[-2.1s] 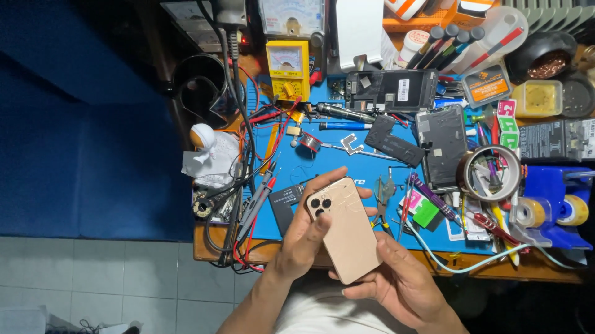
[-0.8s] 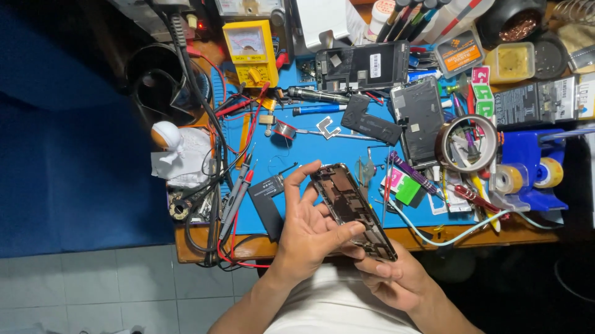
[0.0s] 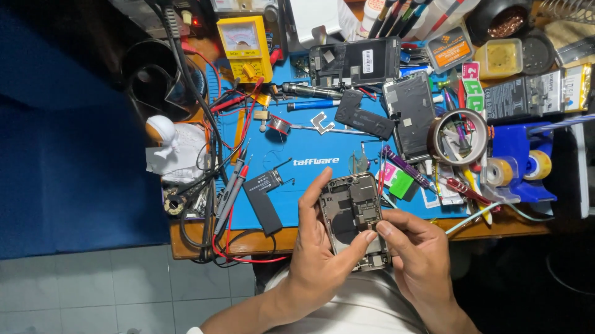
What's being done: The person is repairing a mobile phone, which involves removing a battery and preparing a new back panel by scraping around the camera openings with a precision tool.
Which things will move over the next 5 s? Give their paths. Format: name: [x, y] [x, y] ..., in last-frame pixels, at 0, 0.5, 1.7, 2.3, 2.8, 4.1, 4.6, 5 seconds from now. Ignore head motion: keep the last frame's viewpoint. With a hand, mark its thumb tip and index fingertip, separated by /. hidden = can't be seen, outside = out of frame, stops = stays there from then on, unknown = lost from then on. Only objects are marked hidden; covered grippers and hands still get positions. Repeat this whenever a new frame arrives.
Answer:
gold smartphone with cracked back: [354, 222] [359, 223] [353, 222] [356, 221] [347, 219] [321, 217] [315, 237] [323, 252]
left hand: [371, 233]/[331, 172] [370, 236]/[332, 168] [365, 229]/[322, 162] [365, 233]/[328, 174] [362, 222]/[312, 162] [320, 218]/[284, 167] [277, 189]/[328, 169] [297, 201]/[346, 193]
right hand: [383, 227]/[382, 212] [382, 225]/[381, 215] [375, 230]/[371, 219] [376, 226]/[374, 225] [375, 234]/[371, 212] [342, 244]/[337, 214] [384, 220]/[379, 207] [366, 225]/[350, 212]

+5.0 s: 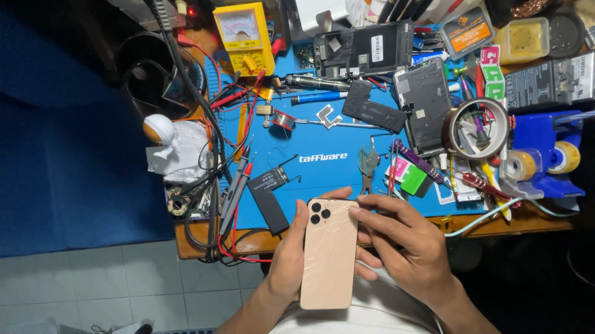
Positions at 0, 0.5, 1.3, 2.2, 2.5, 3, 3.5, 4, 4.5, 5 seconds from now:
gold smartphone with cracked back: [329, 254] [330, 253] [309, 239] [323, 243] [334, 250] [331, 262] stops
metal tweezers with red grip: [392, 176] [392, 176] [392, 176] [441, 201] [470, 210] [431, 218] [416, 239] [411, 244] [400, 246] [406, 248]
left hand: [300, 201]/[352, 191] [310, 202]/[359, 196] [274, 197]/[315, 180] [288, 198]/[333, 182] [300, 200]/[347, 188] [307, 200]/[357, 194] [304, 206]/[353, 199] [305, 209]/[353, 199] [302, 202]/[352, 196] [334, 214]/[356, 200]
right hand: [373, 225]/[357, 212] [370, 229]/[357, 213] [413, 184]/[414, 176] [458, 210]/[434, 193] [457, 223]/[441, 205] [412, 223]/[417, 207] [395, 237]/[404, 221] [388, 238]/[395, 225] [377, 238]/[381, 227] [381, 243]/[384, 234]

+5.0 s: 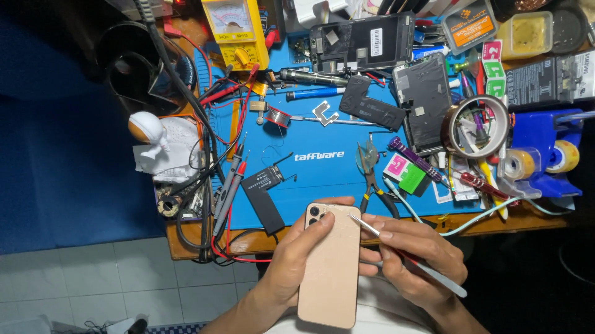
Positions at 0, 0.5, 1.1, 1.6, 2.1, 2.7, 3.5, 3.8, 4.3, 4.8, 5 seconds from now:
gold smartphone with cracked back: [330, 265] [332, 266] [334, 266] [335, 268] [335, 264] [334, 260] [324, 257] [321, 255] [315, 249] [312, 244] [312, 244]
metal tweezers with red grip: [408, 256] [407, 259] [408, 259] [407, 262] [406, 240] [412, 224] [409, 230] [405, 227] [390, 222] [388, 206] [391, 204]
tiny back glass shard: hidden hidden hidden hidden hidden [358, 209] [355, 200] [354, 200] [347, 193] [344, 188] [346, 188]
left hand: [332, 216]/[354, 200] [342, 227]/[350, 205] [346, 229]/[351, 208] [347, 229]/[355, 209] [350, 235]/[351, 204] [347, 236]/[349, 199] [331, 234]/[338, 197] [329, 238]/[338, 199] [323, 236]/[333, 197] [319, 228]/[322, 192] [318, 227]/[322, 191]
right hand: [379, 245]/[383, 236] [381, 251]/[382, 244] [383, 252]/[386, 244] [385, 252]/[385, 248] [386, 237]/[387, 228] [399, 227]/[397, 216] [390, 223]/[394, 214] [389, 221]/[394, 212] [377, 215]/[379, 207] [375, 202]/[378, 196] [379, 200]/[379, 194]

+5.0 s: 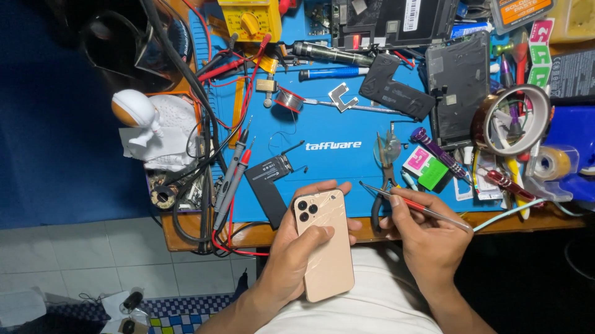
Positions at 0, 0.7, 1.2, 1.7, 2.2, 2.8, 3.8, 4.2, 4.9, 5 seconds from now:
gold smartphone with cracked back: [324, 245] [326, 248] [325, 250] [318, 253] [322, 251] [336, 257] [366, 216] [360, 214] [354, 215] [353, 216]
metal tweezers with red grip: [416, 207] [441, 212] [426, 181] [430, 193] stops
silver precision scraping knife: [353, 107] [353, 107] [353, 107] [358, 107] [387, 106] [447, 190] [430, 214] [421, 216] [413, 216] [413, 216]
left hand: [332, 228]/[336, 186] [330, 225]/[339, 188] [330, 218]/[335, 186] [321, 219]/[326, 187] [324, 226]/[330, 187] [294, 200]/[351, 189] [347, 228]/[332, 167] [369, 234]/[340, 177] [364, 217]/[346, 181] [363, 217]/[345, 185]
right hand: [395, 197]/[396, 190] [418, 199]/[427, 184] [406, 188]/[430, 165] [366, 111]/[372, 109] [394, 114]/[407, 114] [446, 201]/[444, 193] [407, 236]/[384, 218] [396, 237]/[381, 217] [389, 239]/[373, 217] [389, 238]/[373, 219]

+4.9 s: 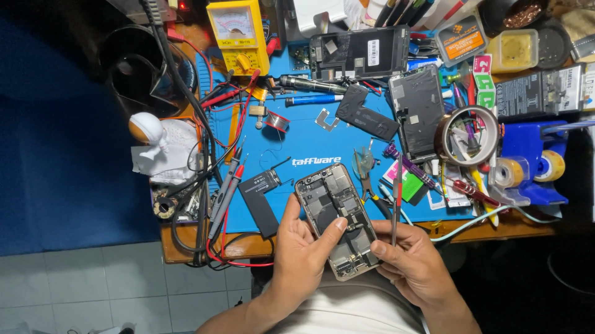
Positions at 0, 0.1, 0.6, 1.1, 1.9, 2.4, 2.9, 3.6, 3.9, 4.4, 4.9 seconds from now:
gold smartphone with cracked back: [338, 222] [338, 222] [336, 226] [343, 216] [347, 213] [346, 216] [349, 219] [346, 224] [317, 243] [324, 246] [324, 251]
silver precision scraping knife: [394, 224] [394, 224] [391, 226] [396, 214] [401, 215] [400, 220] [404, 222] [399, 249] [440, 239] [390, 257] [385, 258]
left hand: [343, 218]/[329, 189] [343, 219]/[328, 192] [344, 221]/[329, 193] [342, 231]/[326, 186] [350, 253]/[318, 183] [349, 254]/[315, 190] [350, 259]/[320, 191] [307, 213]/[302, 171] [279, 190]/[329, 174] [292, 190]/[344, 186] [295, 194]/[348, 190]
right hand: [373, 245]/[358, 227] [373, 245]/[358, 229] [371, 250]/[358, 230] [382, 234]/[362, 220] [384, 235]/[364, 215] [380, 240]/[368, 223] [382, 241]/[370, 224] [375, 254]/[373, 229] [417, 251]/[399, 230] [370, 243]/[368, 230] [367, 249]/[366, 239]

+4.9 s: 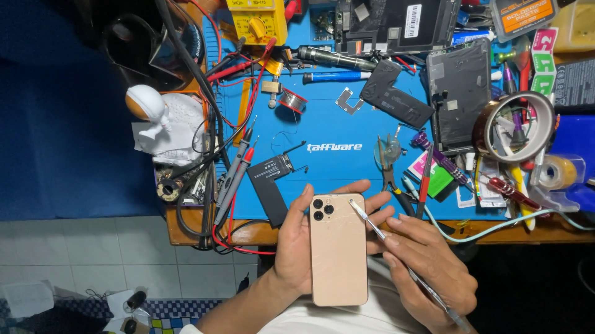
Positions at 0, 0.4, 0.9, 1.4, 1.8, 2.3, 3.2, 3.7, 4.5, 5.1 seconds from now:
gold smartphone with cracked back: [338, 250] [339, 253] [339, 259] [338, 266] [341, 267] [342, 266] [344, 265] [349, 261] [345, 261] [333, 255]
silver precision scraping knife: [407, 265] [405, 269] [406, 271] [399, 275] [402, 276] [399, 275] [396, 275] [399, 271] [393, 274] [373, 263]
left hand: [309, 186]/[368, 184] [312, 189]/[364, 188] [319, 193]/[368, 193] [332, 204]/[361, 203] [336, 206]/[363, 205] [335, 206]/[362, 204] [334, 205]/[360, 202] [337, 201]/[364, 197] [337, 204]/[362, 200] [346, 215]/[351, 194]
right hand: [386, 252]/[386, 242] [381, 259]/[383, 246] [389, 256]/[386, 250] [374, 261]/[379, 252] [378, 261]/[382, 250] [372, 263]/[377, 254] [373, 261]/[377, 252] [374, 257]/[380, 248] [389, 273]/[378, 250] [380, 297]/[361, 252]

